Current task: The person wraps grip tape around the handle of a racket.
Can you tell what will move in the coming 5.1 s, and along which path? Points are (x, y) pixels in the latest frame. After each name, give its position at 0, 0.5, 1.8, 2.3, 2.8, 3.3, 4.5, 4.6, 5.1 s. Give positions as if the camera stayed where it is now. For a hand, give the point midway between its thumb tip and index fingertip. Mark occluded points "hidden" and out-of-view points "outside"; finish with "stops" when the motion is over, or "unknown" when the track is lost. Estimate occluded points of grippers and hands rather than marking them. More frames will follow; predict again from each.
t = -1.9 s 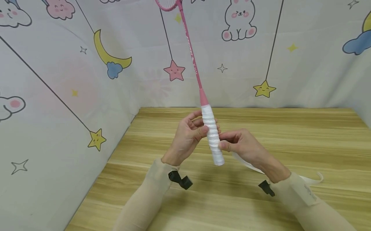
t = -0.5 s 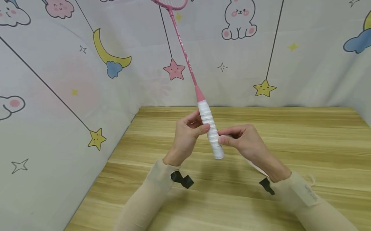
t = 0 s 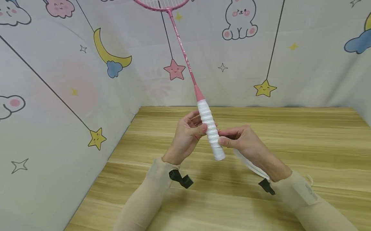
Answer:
pink badminton racket: (199, 93) (200, 93) (199, 94) (197, 93) (203, 94) (207, 92) (201, 94) stops
white grip tape: (249, 164) (249, 165) (253, 169) (249, 167) (247, 167) (247, 167) (250, 171) (248, 171) (244, 174)

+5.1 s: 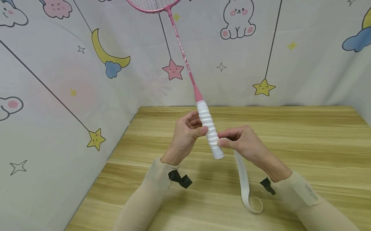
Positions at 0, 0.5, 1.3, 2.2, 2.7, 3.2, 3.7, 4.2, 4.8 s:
white grip tape: (243, 173) (241, 173) (241, 172) (240, 171) (236, 170) (237, 169) (237, 169) (236, 167) (233, 167)

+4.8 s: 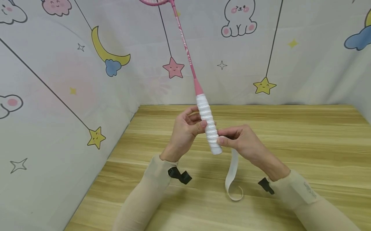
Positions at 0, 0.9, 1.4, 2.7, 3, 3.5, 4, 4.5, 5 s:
white grip tape: (234, 166) (234, 165) (233, 163) (231, 161) (232, 160) (231, 159) (233, 157) stops

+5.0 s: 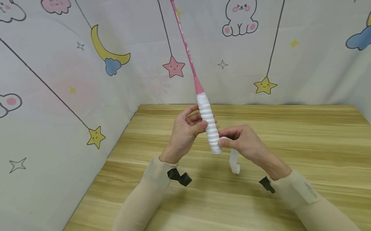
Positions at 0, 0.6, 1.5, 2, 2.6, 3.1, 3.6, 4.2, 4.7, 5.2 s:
pink badminton racket: (198, 85) (200, 85) (192, 85) (192, 84) (189, 86) (192, 85) (193, 86) (191, 86) (193, 83) (194, 84)
white grip tape: (234, 156) (234, 155) (234, 152) (232, 153) (233, 153) (235, 154) (236, 154) (226, 139) stops

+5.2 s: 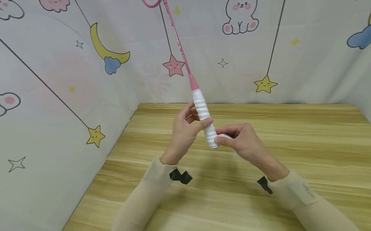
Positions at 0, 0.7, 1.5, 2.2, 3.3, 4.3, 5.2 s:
pink badminton racket: (194, 83) (187, 83) (189, 83) (189, 82) (185, 84) (182, 85) (188, 83)
white grip tape: (224, 136) (223, 135) (222, 135) (221, 137) (220, 136) (216, 138) (220, 139)
left hand: (204, 111) (199, 110) (202, 111) (200, 108) (197, 108) (195, 107) (203, 109)

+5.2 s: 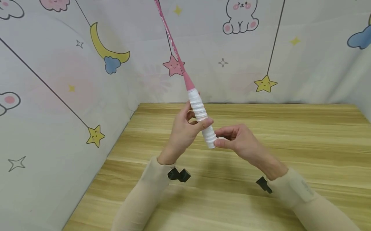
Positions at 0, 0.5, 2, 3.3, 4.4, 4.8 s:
pink badminton racket: (189, 82) (185, 82) (186, 78) (175, 85) (172, 86) (172, 90)
white grip tape: (220, 139) (218, 136) (225, 133) (223, 126) (219, 129) (219, 126)
left hand: (204, 108) (196, 109) (200, 106) (198, 105) (199, 107) (199, 107)
right hand: (208, 139) (209, 137) (214, 135) (217, 128) (218, 124) (221, 122)

